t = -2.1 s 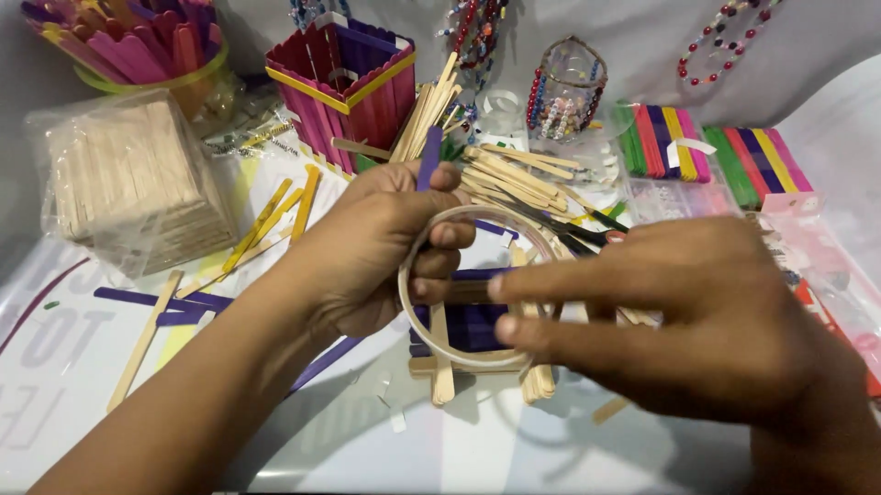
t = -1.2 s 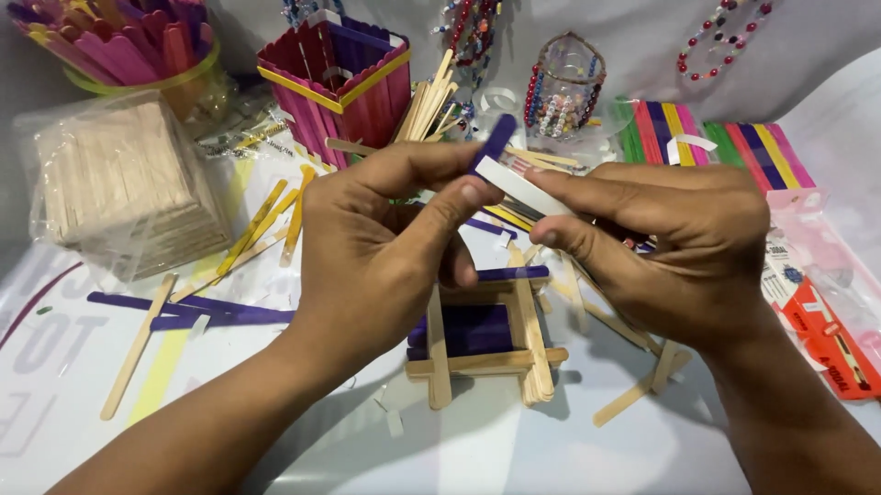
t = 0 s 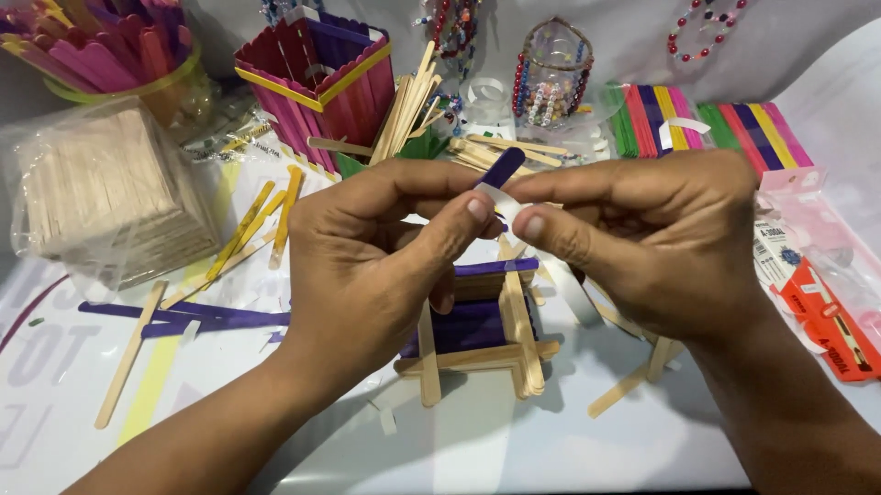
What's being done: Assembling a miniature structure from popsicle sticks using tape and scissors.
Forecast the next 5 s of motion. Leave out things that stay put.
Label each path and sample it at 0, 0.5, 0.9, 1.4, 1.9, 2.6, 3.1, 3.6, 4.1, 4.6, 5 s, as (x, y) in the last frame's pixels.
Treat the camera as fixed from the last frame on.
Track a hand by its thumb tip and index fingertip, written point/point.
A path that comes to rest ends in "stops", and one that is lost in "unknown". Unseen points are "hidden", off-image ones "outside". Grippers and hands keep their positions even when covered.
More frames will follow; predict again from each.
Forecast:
purple popsicle stick: (471, 202) (491, 219) (490, 219) (483, 232) (504, 241) (505, 240) (474, 229) (430, 210) (398, 201) (372, 185) (360, 118)
white tape roll: (553, 268) (544, 286) (540, 281) (531, 290) (531, 301) (534, 328) (525, 253) (513, 221) (517, 217) (432, 213) (399, 188)
black-handled scissors: (545, 228) (545, 228) (545, 228) (545, 228) (545, 228) (545, 228) (545, 228) (569, 224) (639, 128) (474, 229) (448, 247)
left hand: (483, 202)/(489, 197) (492, 223)/(492, 201) (489, 222)/(498, 205) (490, 224)/(495, 234) (494, 239)/(503, 223) (503, 250)/(505, 234) (488, 193)/(483, 195) (441, 168)/(434, 172) (404, 149)/(402, 156) (362, 126)/(361, 135) (362, 102)/(358, 119)
right hand: (513, 217)/(521, 188) (519, 230)/(524, 235) (521, 220)/(535, 223) (513, 231)/(532, 238) (525, 241)/(546, 223) (530, 240)/(545, 228) (552, 161)/(547, 128) (594, 262)/(623, 242) (664, 164)/(649, 117) (564, 321)/(480, 307) (568, 305)/(477, 335)

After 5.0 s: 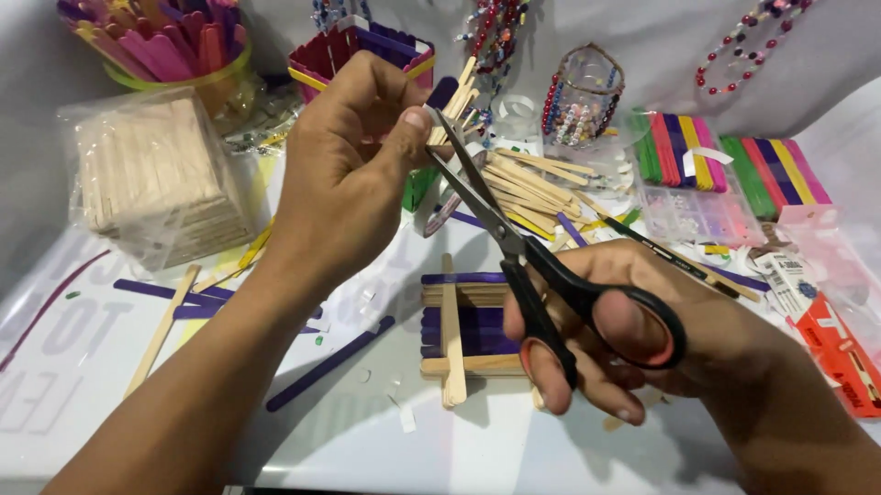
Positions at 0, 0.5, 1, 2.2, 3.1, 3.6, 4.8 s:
purple popsicle stick: (420, 124) (410, 134) (416, 201) (462, 235) (479, 238) (487, 242) (470, 227)
white tape roll: (449, 193) (416, 199) hidden hidden hidden hidden hidden
black-handled scissors: (515, 247) (477, 252) (481, 243) (482, 257) (503, 253) (509, 250) (576, 292)
left hand: (422, 109)/(418, 124) (411, 119)/(408, 140) (415, 142)/(413, 149) (458, 170)/(451, 187) (474, 187)/(470, 205) (482, 189)/(465, 206) (462, 167)/(462, 168)
right hand: (624, 310)/(513, 338) (545, 316)/(466, 331) (499, 319)/(457, 311) (445, 356)/(443, 315) (444, 348)/(441, 300) (447, 349)/(458, 317) (771, 315)/(470, 359)

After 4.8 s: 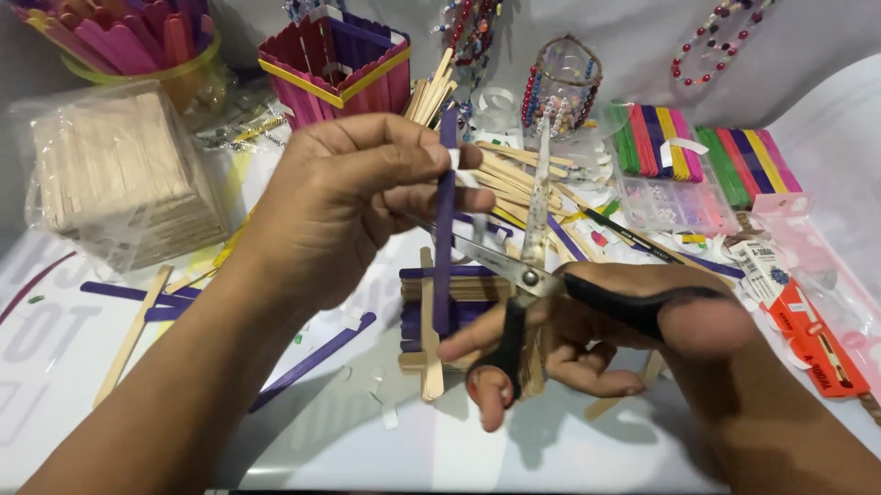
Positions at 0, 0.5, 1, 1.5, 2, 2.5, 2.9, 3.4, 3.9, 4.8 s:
purple popsicle stick: (445, 220) (358, 157) (369, 174) (370, 163) (378, 163) (406, 190) (407, 193) (358, 196) (448, 197) (476, 155)
white tape roll: hidden (483, 231) (483, 231) (483, 229) (536, 193) (508, 221) (477, 242) (543, 190) (541, 163) (543, 177)
black-handled scissors: (534, 281) (643, 198) (597, 213) (621, 218) (621, 218) (621, 218) (621, 218) (621, 218) (621, 218) hidden
left hand: (435, 159)/(435, 160) (374, 99)/(377, 97) (399, 129)/(405, 143) (448, 168)/(433, 172) (452, 185)/(449, 189) (485, 207)/(490, 205) (468, 200)/(462, 239) (361, 140)/(422, 174) (465, 190)/(492, 140) (484, 198)/(493, 165)
right hand: (733, 299)/(447, 354) (646, 271)/(674, 193) (614, 277)/(619, 239) (531, 253)/(504, 244) (556, 229)/(548, 213) (586, 217)/(550, 196) (536, 262)/(535, 199) (556, 222)/(556, 199) (557, 180)/(552, 151) (510, 208)/(523, 188)

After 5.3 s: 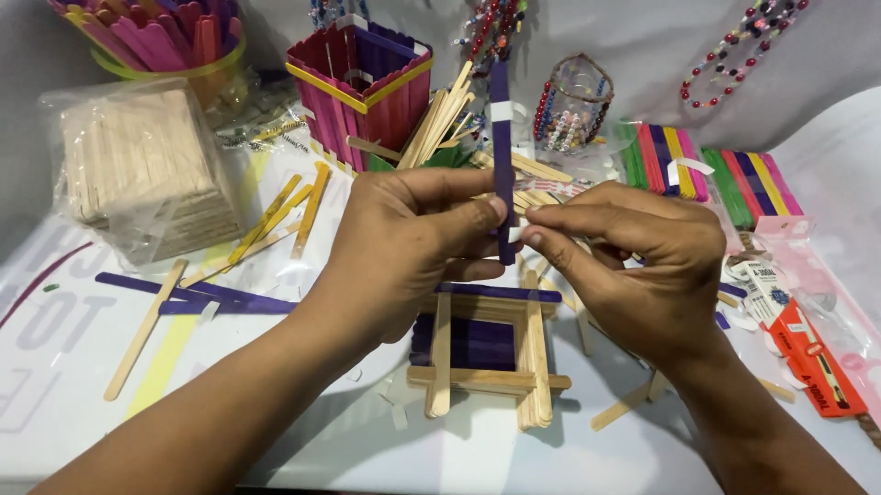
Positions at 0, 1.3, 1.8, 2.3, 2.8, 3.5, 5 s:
purple popsicle stick: (502, 162) (509, 176) (512, 178) (516, 179) (513, 184) (532, 198) (569, 222)
white tape roll: (548, 214) (546, 225) (552, 227) (559, 221) (563, 224) (572, 260) hidden
left hand: (503, 204)/(509, 188) (511, 213)/(509, 220) (512, 218)/(510, 223) (517, 239)/(517, 226) (534, 250)/(522, 238) (517, 251)/(536, 245) (553, 262)/(560, 235)
right hand: (520, 228)/(534, 210) (523, 233)/(530, 221) (524, 231)/(534, 223) (533, 226)/(538, 223) (533, 227)/(543, 226) (529, 259)/(529, 246) (540, 261)/(568, 251)

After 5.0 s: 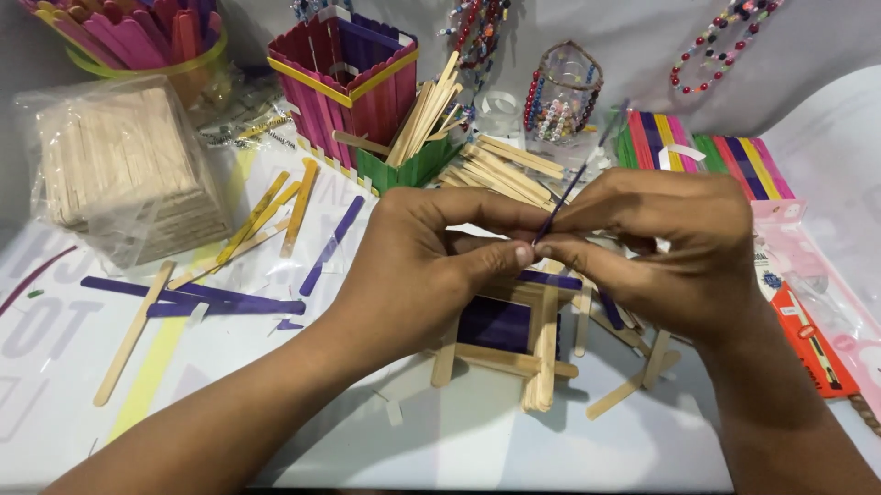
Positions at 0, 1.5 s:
purple popsicle stick: (556, 210) (476, 180)
left hand: (541, 252)/(548, 224) (505, 231)/(483, 230)
right hand: (528, 250)/(556, 239) (564, 188)/(588, 115)

